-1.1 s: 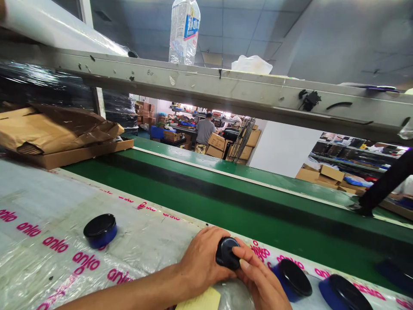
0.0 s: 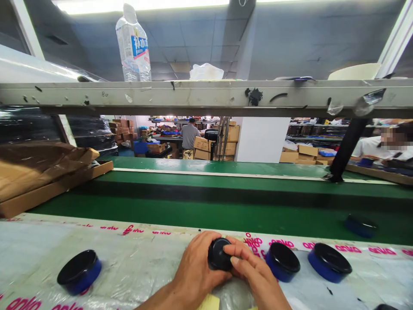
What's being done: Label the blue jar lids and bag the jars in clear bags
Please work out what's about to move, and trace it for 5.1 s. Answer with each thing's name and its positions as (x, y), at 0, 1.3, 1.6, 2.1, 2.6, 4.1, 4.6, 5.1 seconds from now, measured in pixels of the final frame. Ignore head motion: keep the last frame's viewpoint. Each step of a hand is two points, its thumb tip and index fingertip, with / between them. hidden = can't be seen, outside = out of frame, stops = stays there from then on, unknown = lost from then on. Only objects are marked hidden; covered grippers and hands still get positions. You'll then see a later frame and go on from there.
blue jar with black lid: (219, 254) (219, 255) (214, 253) (212, 252) (201, 260) (171, 263) stops
blue jar with black lid: (282, 261) (282, 261) (282, 261) (282, 261) hidden (230, 263) stops
yellow label sheet: (210, 303) (210, 303) (210, 303) (210, 303) (210, 303) outside (217, 307) outside
left hand: (225, 276)/(224, 244) (226, 277)/(223, 244) (224, 274)/(223, 241) (222, 271)/(219, 233) (216, 252)/(211, 224) (211, 270)/(218, 268) (224, 285)/(221, 290) (224, 309)/(218, 307)
right hand: (233, 256)/(225, 251) (242, 265)/(231, 244) (243, 273)/(223, 257) (246, 253)/(242, 236) unknown

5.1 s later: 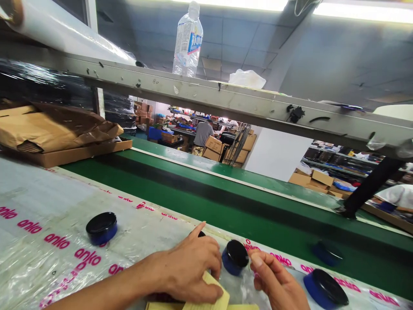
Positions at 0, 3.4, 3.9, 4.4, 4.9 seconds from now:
blue jar with black lid: (235, 257) (238, 248) stops
left hand: (221, 293)/(216, 289) (239, 267)/(240, 239) stops

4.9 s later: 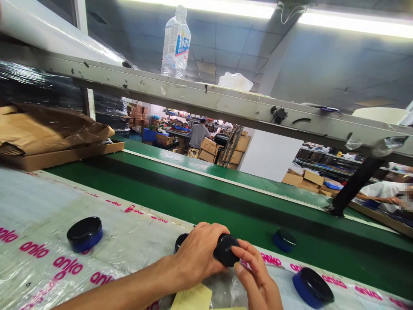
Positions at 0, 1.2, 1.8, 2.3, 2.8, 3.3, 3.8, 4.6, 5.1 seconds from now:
blue jar with black lid: (226, 250) (225, 249) (224, 249) (216, 262) stops
yellow label sheet: (192, 298) (192, 298) (192, 298) (192, 298) (194, 303) (193, 304) (194, 306) (203, 307) hidden
left hand: (226, 268)/(228, 239) (225, 264)/(228, 239) (224, 269)/(228, 240) (211, 278)/(221, 239) outside/(202, 285) (196, 293)/(195, 299) (200, 285)/(195, 298) (198, 301)/(208, 273) (247, 233)/(251, 213)
right hand: (236, 260)/(233, 252) (238, 268)/(232, 253) (234, 268)/(230, 250) (246, 264)/(241, 256) (213, 301)/(208, 294) (208, 292)/(201, 291) (209, 288)/(205, 299) (250, 253)/(241, 259) (340, 257)/(321, 248)

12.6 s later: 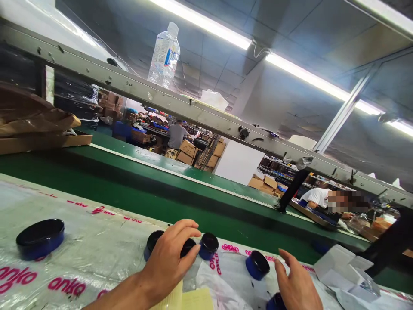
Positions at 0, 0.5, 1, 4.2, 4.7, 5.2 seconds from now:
left hand: (194, 244)/(201, 239) (189, 233)/(195, 230) outside unknown

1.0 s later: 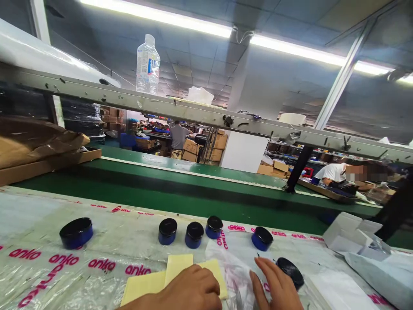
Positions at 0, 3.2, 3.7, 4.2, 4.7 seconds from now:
clear plastic bag: hidden hidden hidden (160, 261) (167, 245)

